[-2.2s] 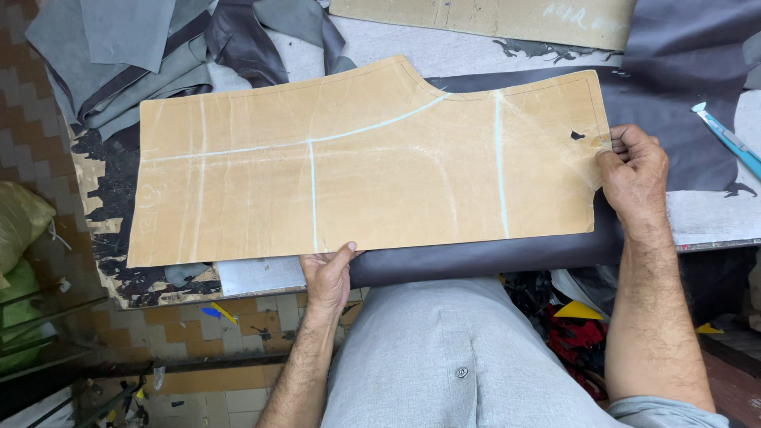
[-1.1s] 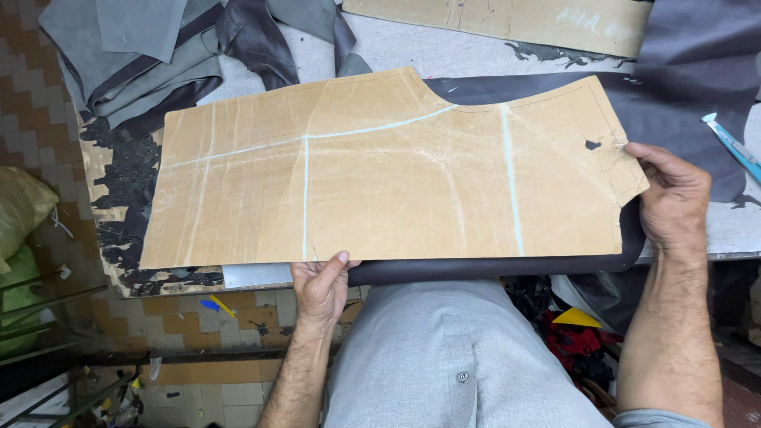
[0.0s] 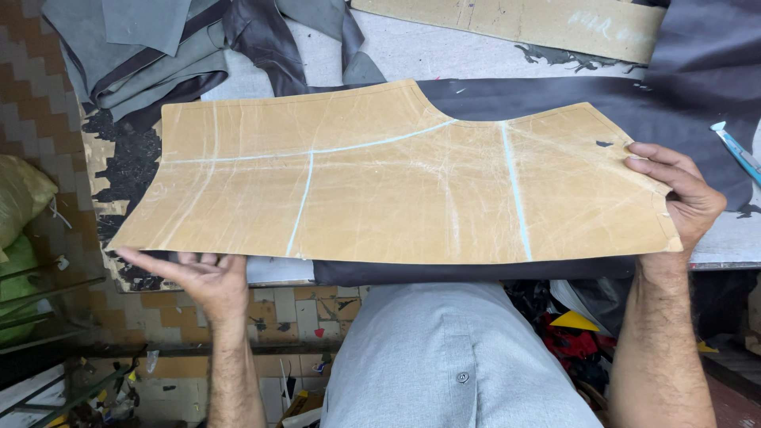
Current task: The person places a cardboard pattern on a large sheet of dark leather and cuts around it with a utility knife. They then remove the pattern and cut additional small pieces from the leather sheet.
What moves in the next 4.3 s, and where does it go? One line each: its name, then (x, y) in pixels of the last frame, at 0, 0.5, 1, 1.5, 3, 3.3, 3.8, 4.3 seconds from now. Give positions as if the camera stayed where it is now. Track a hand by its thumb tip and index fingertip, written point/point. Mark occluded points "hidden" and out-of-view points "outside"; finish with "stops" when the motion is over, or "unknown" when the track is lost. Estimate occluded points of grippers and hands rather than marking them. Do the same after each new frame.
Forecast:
large cardboard garment pattern: (398, 184) (420, 207) (406, 188) (433, 170) (411, 191) stops
left hand: (239, 243)/(131, 253) (249, 272)/(230, 255) (216, 273)/(195, 260) (222, 269)/(198, 255) (249, 274)/(232, 262) (247, 277)/(231, 263) (249, 273)/(232, 262) (247, 270)/(228, 260)
right hand: (621, 178)/(631, 162) (645, 212)/(660, 200) (713, 213)/(700, 196) outside (680, 198)/(674, 190) (681, 200)/(670, 192) (690, 197)/(678, 188) (687, 192)/(686, 180)

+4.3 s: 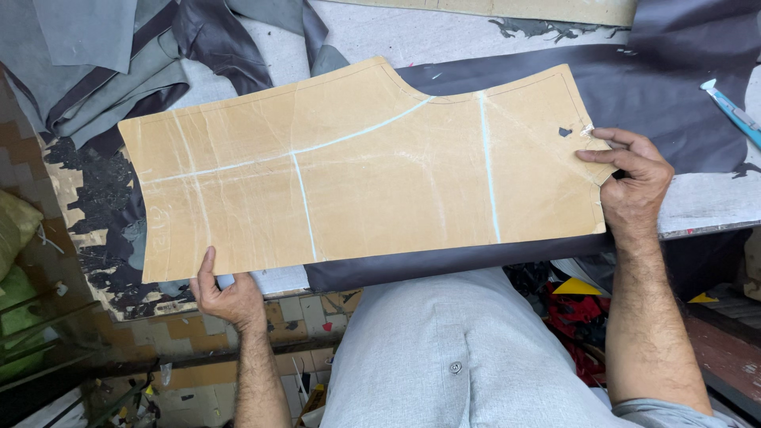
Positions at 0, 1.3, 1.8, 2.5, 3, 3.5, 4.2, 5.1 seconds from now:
large cardboard garment pattern: (369, 175) (385, 237) (360, 129) (304, 42) outside outside stops
large dark leather sheet: (642, 95) (642, 95) (642, 95) (642, 95) (642, 95) (642, 95) (459, 161) (475, 301)
right hand: (589, 162)/(584, 153) (705, 190)/(712, 193) (674, 119)/(692, 107) (640, 38)/outside (596, 36)/outside (658, 235)/(699, 233) (531, 272)/(533, 266) (521, 400)/(515, 380)

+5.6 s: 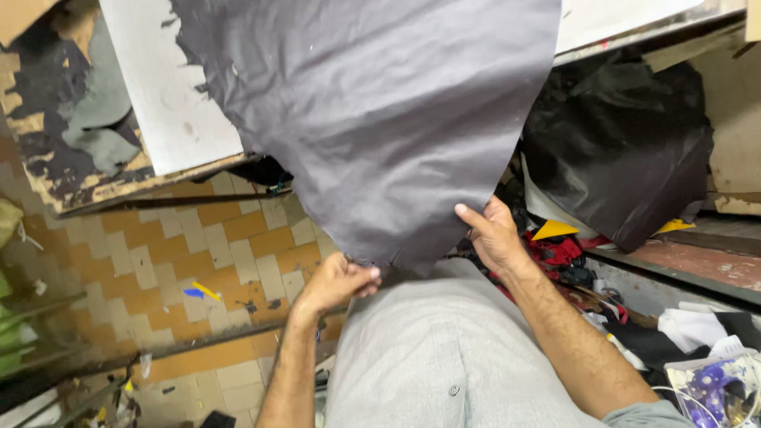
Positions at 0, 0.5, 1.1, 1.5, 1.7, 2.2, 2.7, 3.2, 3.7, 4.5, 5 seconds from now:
large dark leather sheet: (392, 107) outside outside outside outside outside outside outside outside outside outside
left hand: (375, 273)/(372, 269) outside outside outside (378, 19)/outside (357, 38)/(343, 40) (235, 11)/(234, 5) outside (253, 91)/(240, 103) outside (398, 7)/outside
right hand: (458, 209)/(458, 194) (428, 191)/(442, 175) outside outside outside outside outside outside outside outside outside

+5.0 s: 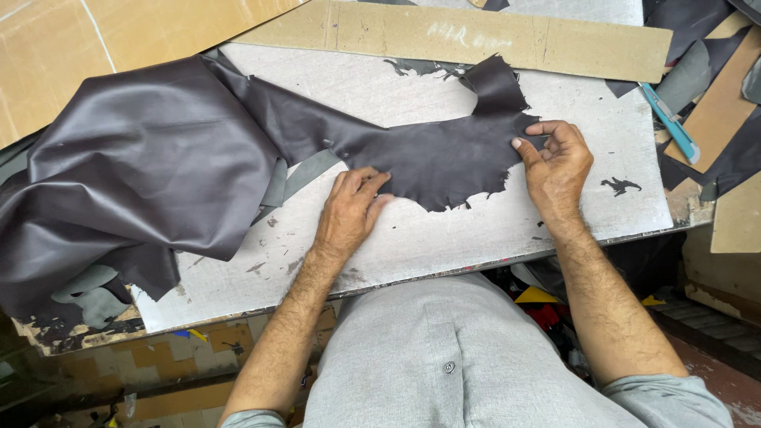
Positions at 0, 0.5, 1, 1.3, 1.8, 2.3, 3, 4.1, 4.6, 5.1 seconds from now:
large dark leather sheet: (220, 155) (228, 158) (221, 161) (219, 158) (218, 162) (229, 164) (223, 167) (232, 166) stops
left hand: (385, 200)/(385, 180) (385, 208)/(388, 196) (320, 170)/(311, 163) (306, 165)/(301, 159) (389, 173)/(371, 157) (309, 154)/(338, 116) (346, 167)/(341, 196) (431, 235)/(422, 198) (424, 228)/(413, 206) (402, 227)/(398, 219)
right hand: (516, 142)/(527, 134) (514, 155)/(527, 135) (418, 244)/(435, 153) (421, 244)/(434, 154) (420, 248)/(431, 156) (419, 247)/(432, 156) (381, 277)/(377, 179) unknown

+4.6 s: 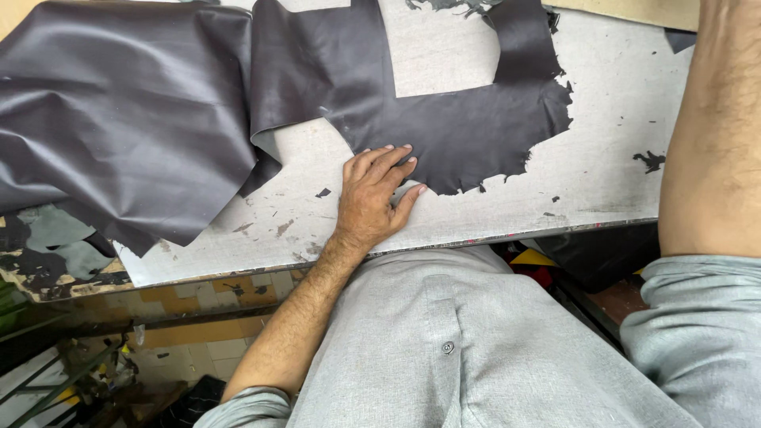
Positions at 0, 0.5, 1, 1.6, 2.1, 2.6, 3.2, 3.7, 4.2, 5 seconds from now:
small cardboard flap pattern with hole: hidden (584, 43) (498, 61) (488, 138) (449, 126) stops
left hand: (423, 189)/(413, 164) (400, 187)/(396, 178) (359, 207)/(363, 194) (323, 110)/(295, 78) (410, 171)/(410, 120) (410, 160)/(411, 117) (394, 152)/(409, 116) (392, 160)/(408, 121) stops

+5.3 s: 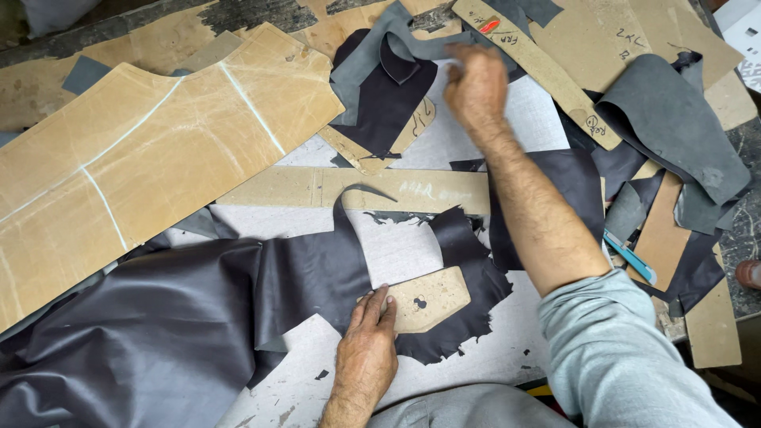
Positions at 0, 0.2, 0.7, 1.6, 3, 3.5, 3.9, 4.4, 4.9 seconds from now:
narrow cardboard strip with red mark: (537, 65) (521, 51) (452, 112) stops
stack of small grey leather pieces: (509, 26) (509, 26) (509, 26) (489, 16) (491, 25) (489, 21) (494, 26) (489, 21) (490, 21)
right hand: (448, 74)/(453, 49) (516, 79)/(545, 45) (462, 59)/(464, 39) (493, 32)/outside (518, 35)/(519, 33) (504, 47)/(510, 42) (511, 38)/(516, 41) (496, 57)/(509, 44) (488, 77)/(502, 63)

